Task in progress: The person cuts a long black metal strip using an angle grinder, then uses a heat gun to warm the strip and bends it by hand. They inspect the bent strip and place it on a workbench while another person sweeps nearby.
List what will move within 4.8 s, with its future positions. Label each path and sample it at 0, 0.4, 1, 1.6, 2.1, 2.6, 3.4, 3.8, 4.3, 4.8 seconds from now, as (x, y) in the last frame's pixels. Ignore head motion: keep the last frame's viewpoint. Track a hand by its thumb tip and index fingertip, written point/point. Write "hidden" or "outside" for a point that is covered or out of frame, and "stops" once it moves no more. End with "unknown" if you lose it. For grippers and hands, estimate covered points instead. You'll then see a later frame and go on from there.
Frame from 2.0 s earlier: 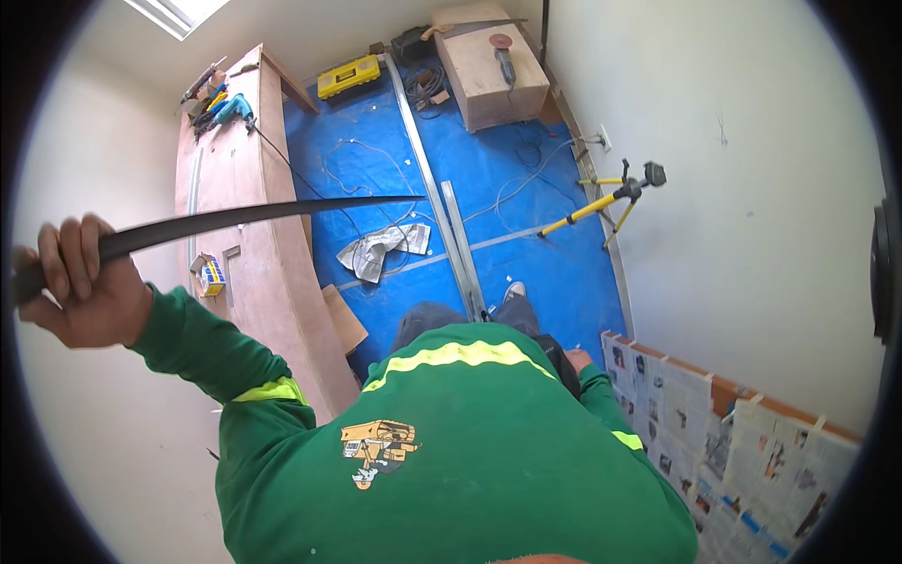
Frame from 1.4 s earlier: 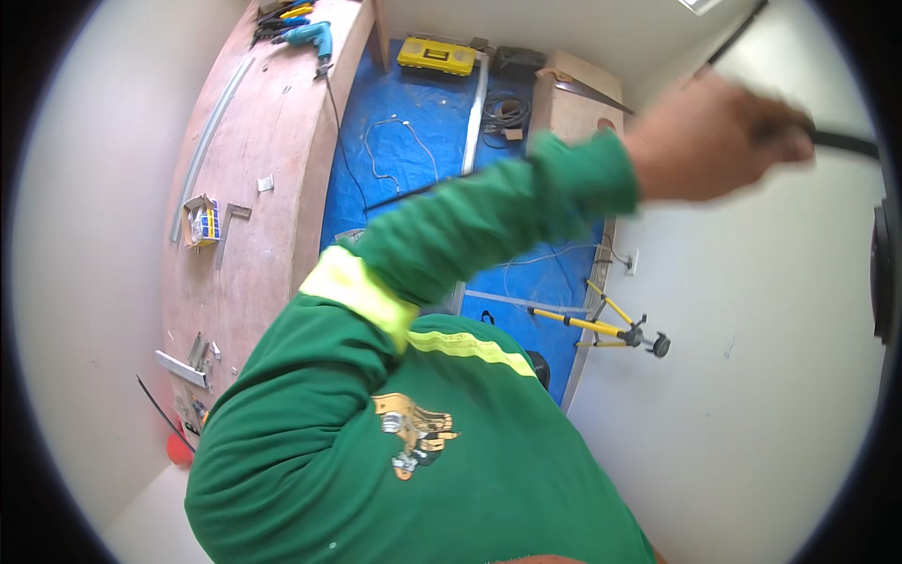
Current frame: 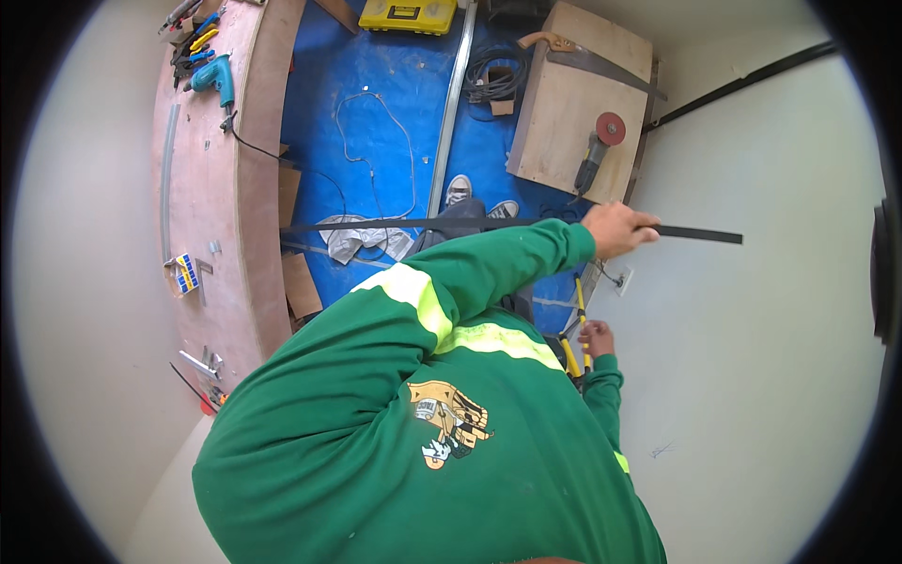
long black metal strip: (486, 223) (557, 119) (491, 97) (454, 125) (452, 121) (452, 121) (452, 121) (452, 121) (452, 121) (472, 127)
grey angle grinder with red disc: (598, 151) (598, 151) (598, 151) (599, 147) (616, 147) (657, 165) (643, 206) (640, 215) (636, 212) (637, 231)
left hand: (657, 237)/(655, 222) (840, 239)/(826, 232) (519, 100)/(516, 102) (494, 120)/(484, 112) (590, 203)/(580, 184) (604, 228)/(619, 225) (622, 264)/(619, 255) (621, 274)/(619, 265) (570, 200)/(564, 184) (541, 131)/(530, 135)
right hand: (584, 322)/(586, 323) (591, 308)/(592, 310) (579, 255)/(588, 258) (575, 164)/(604, 169) (592, 167)/(603, 168) (646, 176)/(638, 173) (658, 220)/(629, 221) (653, 220)/(631, 227) (619, 221)/(627, 220) (619, 240)/(626, 240)

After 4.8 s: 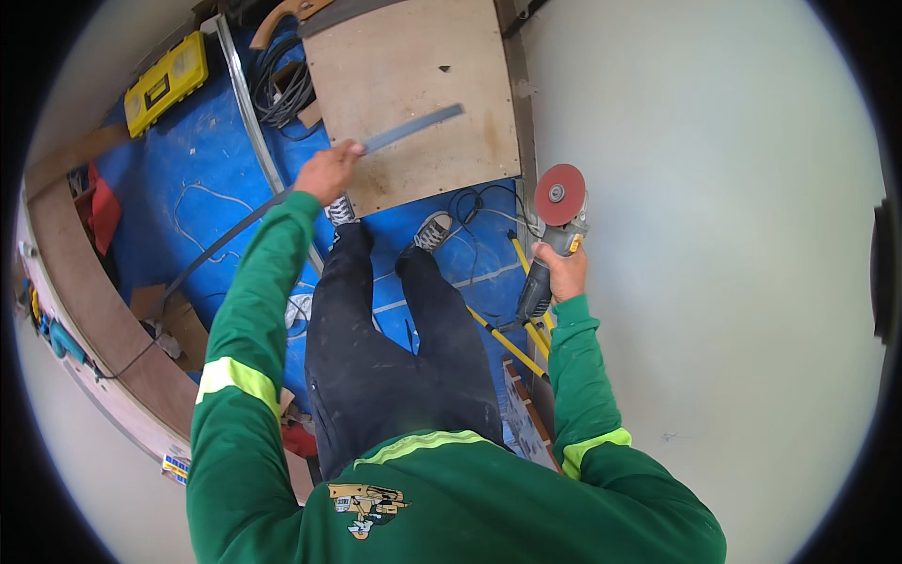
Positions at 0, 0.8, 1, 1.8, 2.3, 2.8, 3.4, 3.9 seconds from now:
long black metal strip: (275, 202) (322, 122) (312, 128) (313, 133) (331, 135) (323, 133) (318, 135) (339, 145)
grey angle grinder with red disc: (555, 241) (573, 235) (571, 236) (562, 205) (569, 233) (589, 237) (570, 212) (564, 202)
left hand: (359, 146)/(353, 151) (430, 123)/(446, 114) (422, 133)/(439, 126) (443, 151)/(452, 137) (433, 151)/(443, 138) (439, 150)/(445, 136) (448, 149)/(450, 136) (458, 162)/(458, 150)
right hand: (535, 246)/(547, 231) (543, 240)/(553, 229) (543, 240)/(553, 229) (540, 212)/(549, 199) (539, 240)/(549, 227) (562, 241)/(576, 220) (555, 219)/(564, 196) (553, 212)/(558, 186)

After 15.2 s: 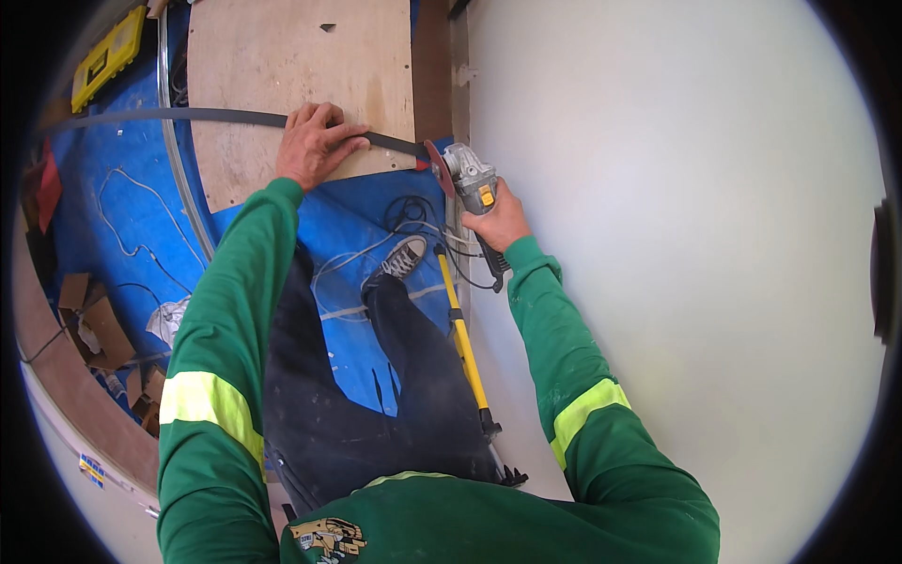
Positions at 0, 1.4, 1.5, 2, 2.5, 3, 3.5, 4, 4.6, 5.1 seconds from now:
long black metal strip: (202, 114) (219, 113) (223, 109) (188, 90) (83, 138) (89, 138) (85, 135) (68, 147) (64, 161) (54, 148)
grey angle grinder with red disc: (475, 192) (472, 219) (464, 217) (481, 206) (509, 216) (500, 215) (494, 220) (493, 223) (557, 291) (568, 294)
left hand: (361, 144)/(363, 127) (346, 137)/(344, 121) (335, 136)/(335, 120) (322, 109)/(316, 105) (237, 102)/(250, 105) (259, 99)/(266, 106) (264, 89)/(269, 96) (265, 89)/(285, 91) (394, 139)/(350, 140) (462, 136)/(402, 71)
right hand: (465, 214)/(483, 186) (452, 236)/(472, 219) (442, 235)/(458, 221) (453, 233)/(482, 201) (471, 277)/(514, 185) (463, 278)/(509, 191) (458, 277)/(504, 202) (461, 277)/(501, 203) (512, 335)/(550, 274) (521, 329)/(558, 276)

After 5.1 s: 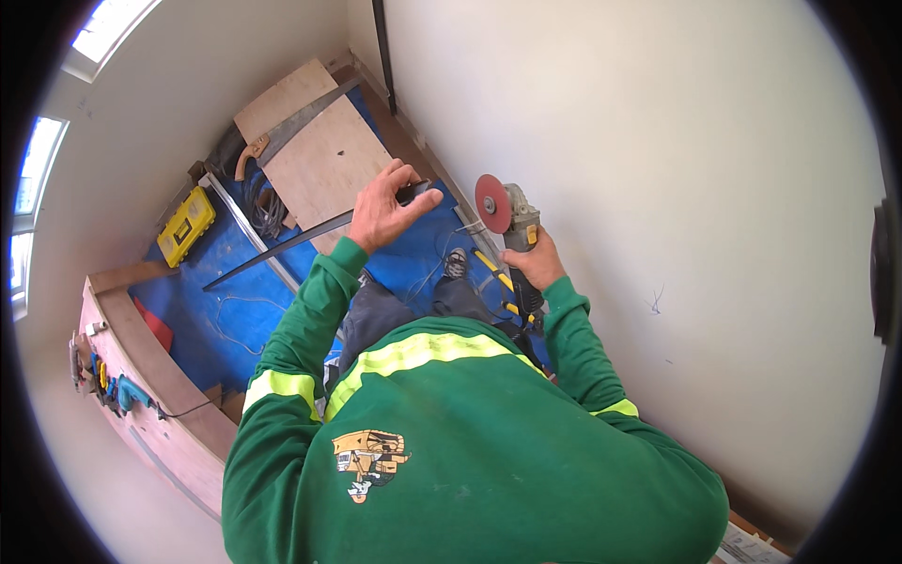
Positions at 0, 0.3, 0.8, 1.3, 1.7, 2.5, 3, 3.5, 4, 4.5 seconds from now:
long black metal strip: (299, 238) (280, 227) (241, 241) (241, 249) (252, 228) (307, 233) (303, 237) (367, 288) (347, 300) (202, 363)
grey angle grinder with red disc: (519, 231) (527, 216) (520, 204) (516, 210) (514, 211) (544, 214) (545, 208) (516, 159) (484, 166) (462, 166)
left hand: (435, 198)/(415, 188) (416, 167)/(400, 138) (356, 129)/(344, 120) (345, 143)/(346, 129) (344, 168)/(334, 154) (397, 198)/(389, 184) (413, 218)/(387, 194) (509, 289)/(480, 215) (498, 270)/(458, 216) (222, 250)/(163, 247)
right hand: (502, 253)/(514, 227) (508, 238)/(519, 220) (503, 227)/(514, 205) (495, 233)/(507, 210) (493, 235)/(503, 211) (523, 238)/(530, 212) (524, 228)/(529, 210) (501, 167)/(502, 163) (514, 176)/(479, 167) (465, 178)/(448, 170)

